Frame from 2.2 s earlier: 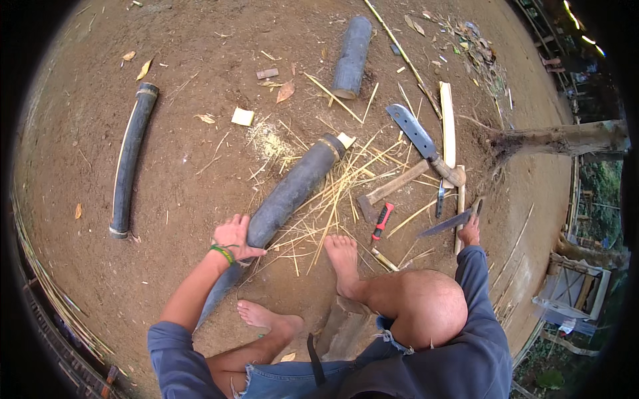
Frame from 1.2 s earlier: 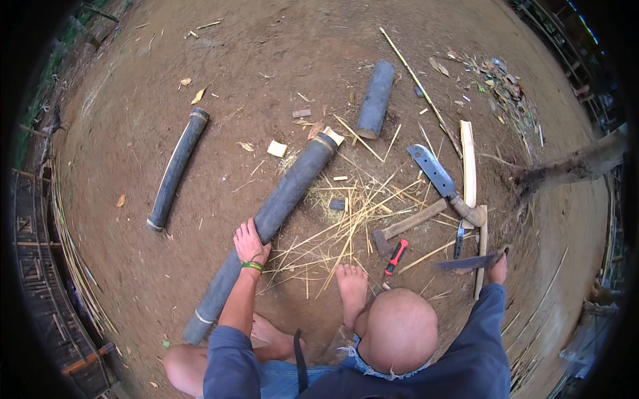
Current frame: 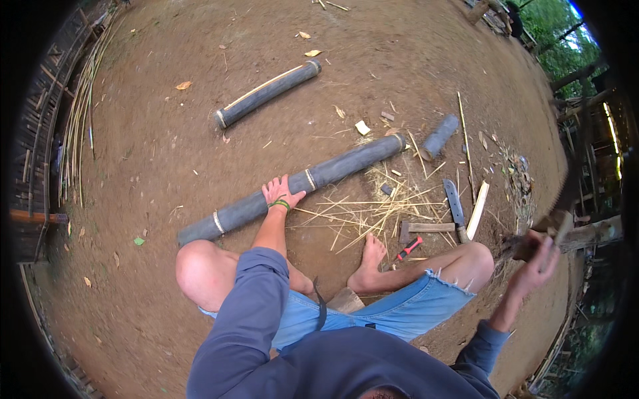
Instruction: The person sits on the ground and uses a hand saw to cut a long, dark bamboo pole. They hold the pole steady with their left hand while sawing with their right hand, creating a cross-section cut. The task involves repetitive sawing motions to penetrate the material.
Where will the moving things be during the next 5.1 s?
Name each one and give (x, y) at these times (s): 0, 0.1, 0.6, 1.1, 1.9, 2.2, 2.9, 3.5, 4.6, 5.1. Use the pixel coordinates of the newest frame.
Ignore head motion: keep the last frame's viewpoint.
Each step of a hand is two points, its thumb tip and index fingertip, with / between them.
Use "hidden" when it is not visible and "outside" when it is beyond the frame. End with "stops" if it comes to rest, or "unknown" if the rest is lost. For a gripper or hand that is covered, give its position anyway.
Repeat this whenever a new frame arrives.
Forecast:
hand saw with wooden handle: (569, 195) (500, 172) (317, 200) (315, 203) (312, 208) (315, 205) (314, 199) (317, 211) (309, 186) (311, 192)
right hand: (544, 239)/(548, 234) (493, 214)/(487, 215) (329, 232)/(328, 241) (324, 228)/(327, 236) (322, 234)/(325, 244) (324, 231)/(329, 243) (328, 228)/(331, 243) (328, 237)/(331, 250) (320, 212)/(323, 226) (324, 219)/(326, 231)

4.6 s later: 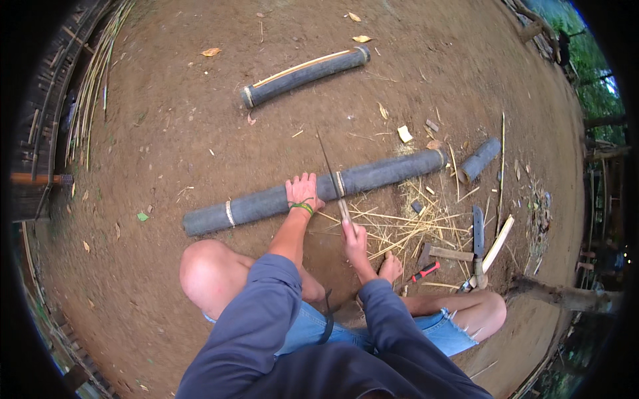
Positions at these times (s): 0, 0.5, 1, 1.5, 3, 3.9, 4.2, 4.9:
hand saw with wooden handle: (337, 190) (339, 196) (347, 228) (345, 210) (338, 203) stops
right hand: (345, 221)/(345, 235) (348, 230)/(348, 241) (355, 257)/(354, 266) (357, 245)/(354, 259) (351, 240)/(349, 254) (347, 243)/(343, 251) (351, 232)/(346, 244) (351, 232)/(351, 256)

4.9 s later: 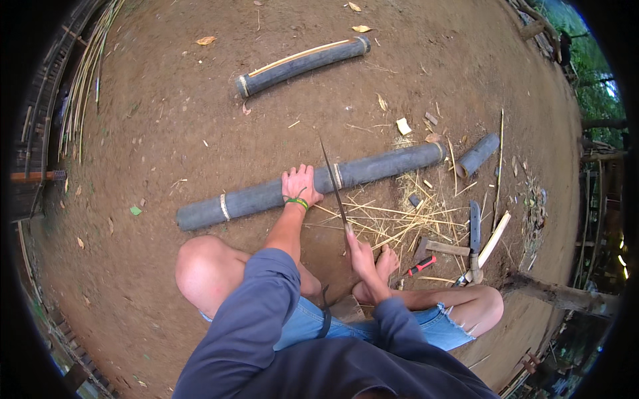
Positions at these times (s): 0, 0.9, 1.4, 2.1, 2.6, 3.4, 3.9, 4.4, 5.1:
hand saw with wooden handle: (338, 199) (340, 177) (338, 198) (341, 181) (343, 213) (343, 221) (337, 185) (341, 201) (341, 188)
right hand: (349, 225)/(348, 250) (346, 208)/(345, 227) (349, 223)/(346, 238) (347, 211)/(344, 235) (354, 240)/(353, 245) (351, 242)/(366, 247) (341, 222)/(345, 220) (349, 235)/(352, 241) (346, 228)/(350, 229)

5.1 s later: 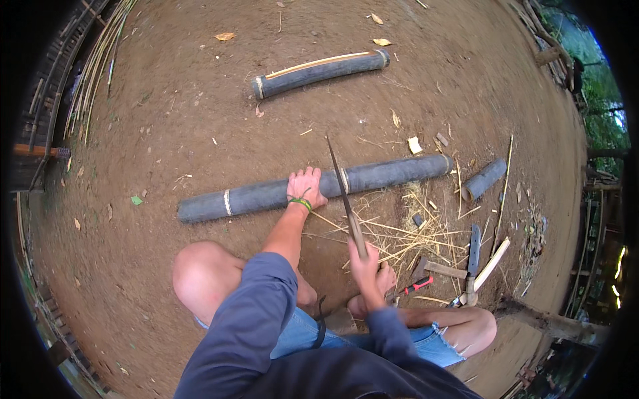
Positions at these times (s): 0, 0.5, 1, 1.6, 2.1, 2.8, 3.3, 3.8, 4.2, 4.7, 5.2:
long dark bamboo pole: (318, 187) (317, 194) (322, 189) (320, 190) (322, 189) (321, 180) (322, 170) stops
hand saw with wooden handle: (346, 201) (348, 227) (346, 211) (342, 200) (346, 196) (345, 176) (347, 184) (352, 189) (351, 176) (348, 173) (352, 204)
left hand: (322, 200)/(316, 174) (321, 203)/(316, 176) (321, 203)/(316, 174) (322, 204)/(317, 179) (325, 203)/(318, 179) (325, 195)/(320, 167) (327, 185)/(321, 158) stops
right hand: (348, 243)/(352, 243) (351, 250)/(356, 253) (344, 251)/(345, 250) (345, 233)/(346, 233) (348, 237)/(347, 243) (352, 206)/(350, 219) (354, 224)/(350, 233) (356, 223)/(352, 231) (358, 215)/(353, 219) (356, 213)/(352, 222) (359, 236)/(353, 239)

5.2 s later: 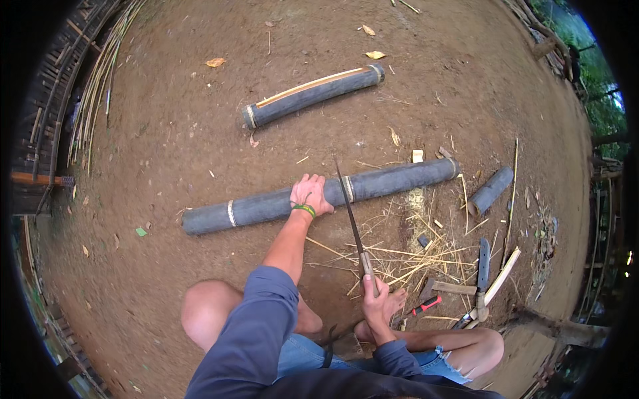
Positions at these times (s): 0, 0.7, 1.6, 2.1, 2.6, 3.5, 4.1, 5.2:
hand saw with wooden handle: (355, 230) (355, 221) (353, 221) (349, 208) (350, 201) (349, 198) (355, 236) (348, 189)
right hand: (363, 263)/(358, 265) (362, 257)/(360, 266) (360, 266)/(356, 272) (357, 244)/(355, 252) (351, 230)/(350, 239) (358, 232)/(354, 247) (362, 267)/(359, 280) (358, 220)/(356, 237)

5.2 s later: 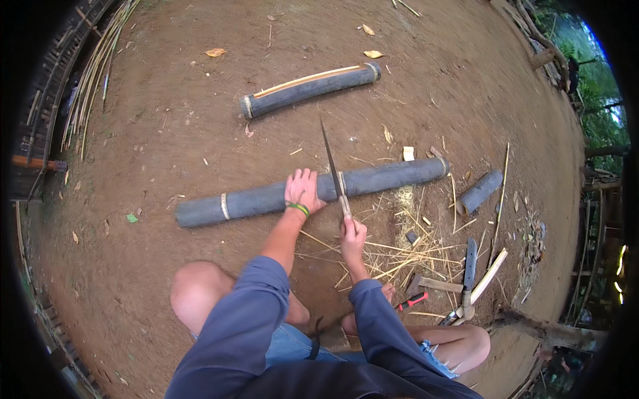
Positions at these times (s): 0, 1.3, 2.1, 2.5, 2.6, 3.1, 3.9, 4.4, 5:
hand saw with wooden handle: (337, 184) (342, 225) (342, 215) (342, 213) (340, 179) (338, 180) (338, 177) (336, 184) (335, 191)
right hand: (346, 214)/(343, 231) (352, 262)/(348, 276) (353, 255)/(349, 269) (351, 246)/(347, 260) (350, 222)/(347, 237) (346, 226)/(344, 240) (347, 219)/(345, 235) (339, 217)/(337, 231) (340, 222)/(336, 235)

